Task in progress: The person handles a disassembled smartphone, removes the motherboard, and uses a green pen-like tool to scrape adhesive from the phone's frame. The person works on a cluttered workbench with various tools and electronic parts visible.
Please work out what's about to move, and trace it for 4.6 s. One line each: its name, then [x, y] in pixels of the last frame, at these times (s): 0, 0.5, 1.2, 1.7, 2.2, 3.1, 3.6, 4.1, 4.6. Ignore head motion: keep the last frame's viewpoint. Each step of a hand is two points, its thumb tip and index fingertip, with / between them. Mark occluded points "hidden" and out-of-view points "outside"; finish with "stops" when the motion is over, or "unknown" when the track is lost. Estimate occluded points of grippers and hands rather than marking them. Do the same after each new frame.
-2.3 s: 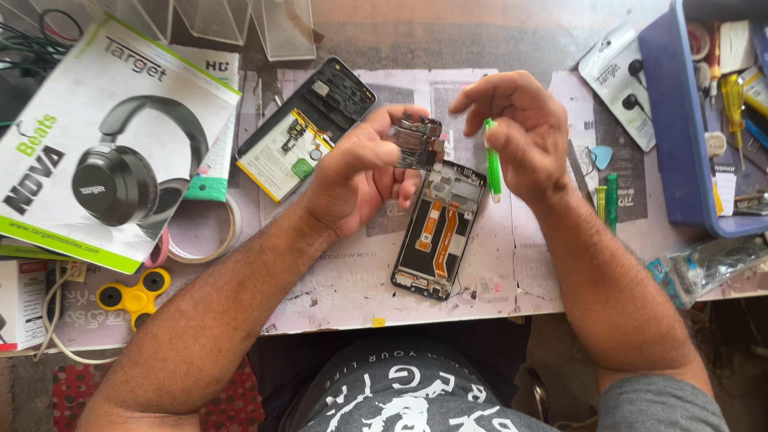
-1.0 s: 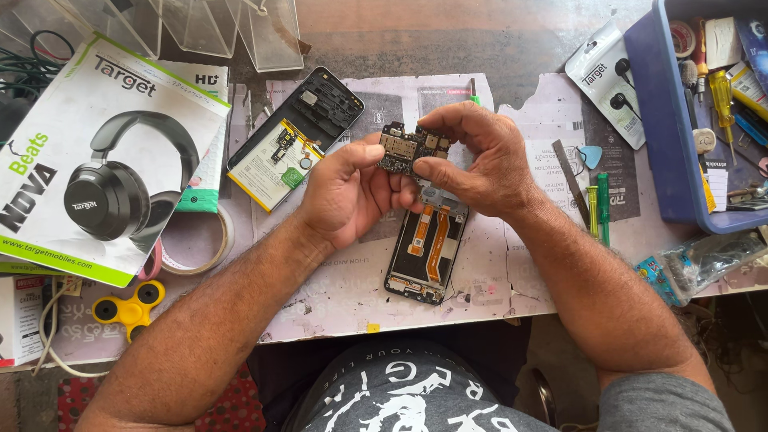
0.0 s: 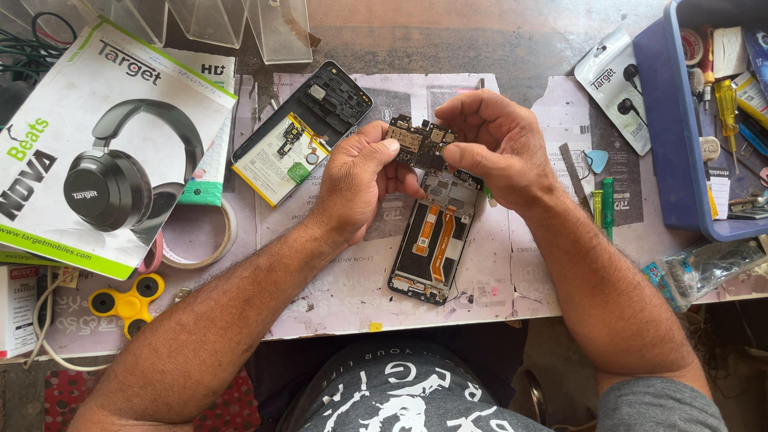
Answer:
left hand: [393, 143]/[410, 147] [389, 140]/[406, 145] [390, 140]/[417, 146] [391, 139]/[421, 145] [385, 131]/[426, 150] [384, 127]/[428, 150] [379, 126]/[424, 148] [400, 147]/[428, 145] [412, 165]/[434, 155]
right hand: [448, 151]/[442, 113] [416, 176]/[432, 120] [423, 175]/[432, 126] [426, 180]/[431, 128] [426, 181]/[431, 129] [427, 182]/[429, 130] [423, 183]/[427, 131] stops

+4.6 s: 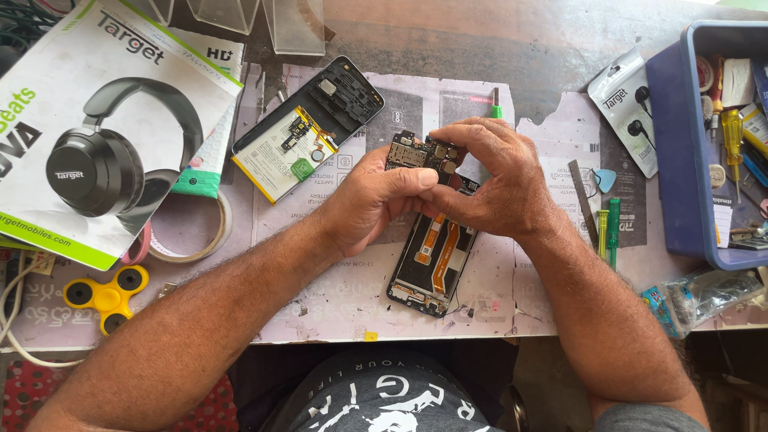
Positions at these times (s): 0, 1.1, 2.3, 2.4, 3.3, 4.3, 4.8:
phone motherboard: [425, 158] [447, 152] [444, 170] [443, 169] [434, 143] [435, 125] [428, 125]
left hand: [425, 172]/[446, 163] [396, 139]/[436, 150] [399, 151]/[453, 143] [394, 150]/[451, 143] [391, 127]/[441, 126] [391, 111]/[433, 112] [413, 127]/[425, 102]
right hand: [430, 187]/[440, 137] [442, 178]/[466, 127] [434, 211]/[457, 137] [427, 217]/[457, 133] [436, 201]/[471, 108] [448, 176]/[464, 139] [465, 158]/[487, 108]

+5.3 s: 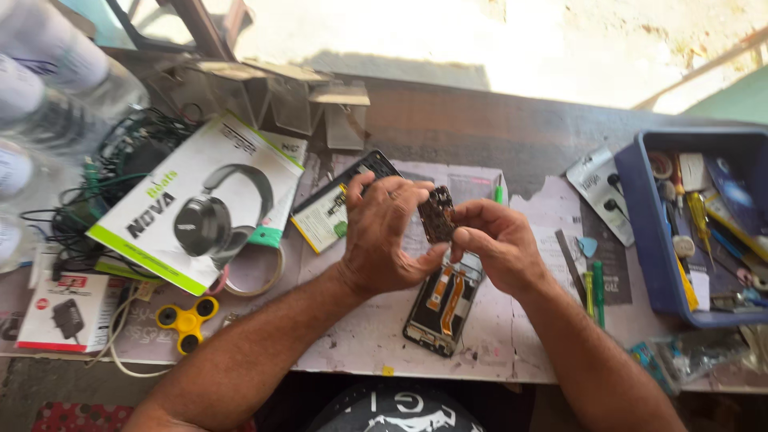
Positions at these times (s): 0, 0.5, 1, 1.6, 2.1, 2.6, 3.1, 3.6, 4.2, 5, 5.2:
phone motherboard: [437, 215] [438, 207] [442, 206] [445, 210] [373, 191] [372, 202] [370, 213] stops
green utility knife: [499, 196] [499, 196] [499, 196] [499, 196] [499, 196] [499, 196] [484, 226] [504, 259] stops
left hand: [444, 240]/[422, 192] [446, 237]/[421, 185] [449, 235]/[424, 191] [455, 242]/[424, 195] [389, 209]/[356, 166] unknown
right hand: [461, 232]/[449, 217] [460, 225]/[455, 217] [462, 226]/[457, 217] [481, 200]/[476, 191] [478, 190]/[488, 184] [503, 208]/[511, 220] [489, 247]/[492, 221] [491, 258]/[486, 250] [503, 265]/[493, 250] [483, 247]/[483, 244] [484, 250]/[481, 240]

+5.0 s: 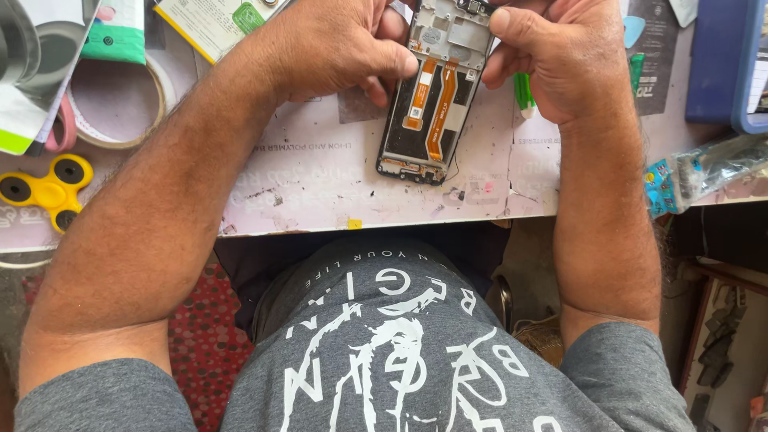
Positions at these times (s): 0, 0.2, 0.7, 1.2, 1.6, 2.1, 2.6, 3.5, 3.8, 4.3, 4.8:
phone frame with orange flex cables: [434, 86] [431, 88] [431, 89] [436, 89] [437, 88] [434, 92] [434, 90] [428, 89] [428, 87] [430, 98] [422, 97]
left hand: [406, 64]/[421, 49] [411, 60]/[417, 59] [414, 54]/[417, 66] [415, 55]/[408, 71] [411, 54]/[414, 51] [407, 60]/[433, 25] [408, 60]/[436, 15] [407, 58]/[435, 18] [400, 54]/[407, 54] [400, 65]/[398, 69] [398, 59]/outside
right hand: [498, 15]/[497, 9] [500, 19]/[496, 0] [503, 20]/[501, 2] [514, 7]/[515, 11] outside/[551, 8] outside outside [601, 3]/[606, 20] [460, 259]/[477, 238] [395, 341]/[408, 299] [436, 191]/[456, 156]

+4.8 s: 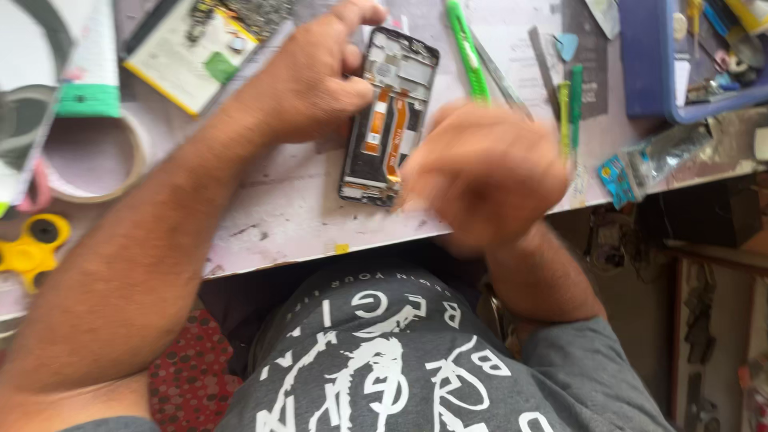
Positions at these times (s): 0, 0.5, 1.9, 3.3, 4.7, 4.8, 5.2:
left hand: [363, 84]/[382, 25] [358, 73]/[361, 6] [361, 65]/[369, 18] [357, 50]/[368, 11] [371, 34]/outside [366, 35]/outside [356, 26]/outside
right hand: [404, 198]/[418, 166] [478, 28]/[491, 40] [479, 29]/[490, 28] [468, 31]/[495, 9] outside outside outside

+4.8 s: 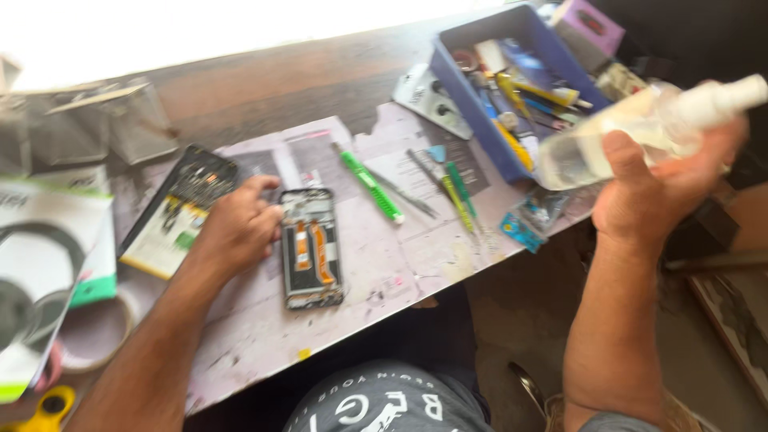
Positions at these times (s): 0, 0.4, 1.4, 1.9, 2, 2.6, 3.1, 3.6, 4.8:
phone frame with orange flex cables: [311, 247] [311, 247] [311, 247] [311, 247] [311, 247] [311, 247] [311, 247] [311, 247] [294, 257]
clear spray bottle: [630, 134] [357, 71] [336, 99] stops
blue toothbrush: hidden [480, 101] [480, 101] [481, 88] [481, 86] [390, 225] [365, 220] [376, 181] [355, 220]
left hand: [276, 211]/[279, 185] [268, 209]/[272, 185] [260, 201]/[258, 182] [265, 206]/[272, 183] [263, 202]/[269, 179] [267, 209]/[270, 189] [271, 213]/[267, 186] [277, 211]/[272, 194] [274, 231]/[278, 199]
right hand: [603, 145]/[693, 104] [331, 69]/[369, 19] [486, 95]/[490, 95] [489, 99]/[501, 90] [490, 92]/[501, 85] [395, 227]/[389, 202] [361, 221]/[356, 191] [374, 179]/[377, 153] [371, 190]/[376, 183]

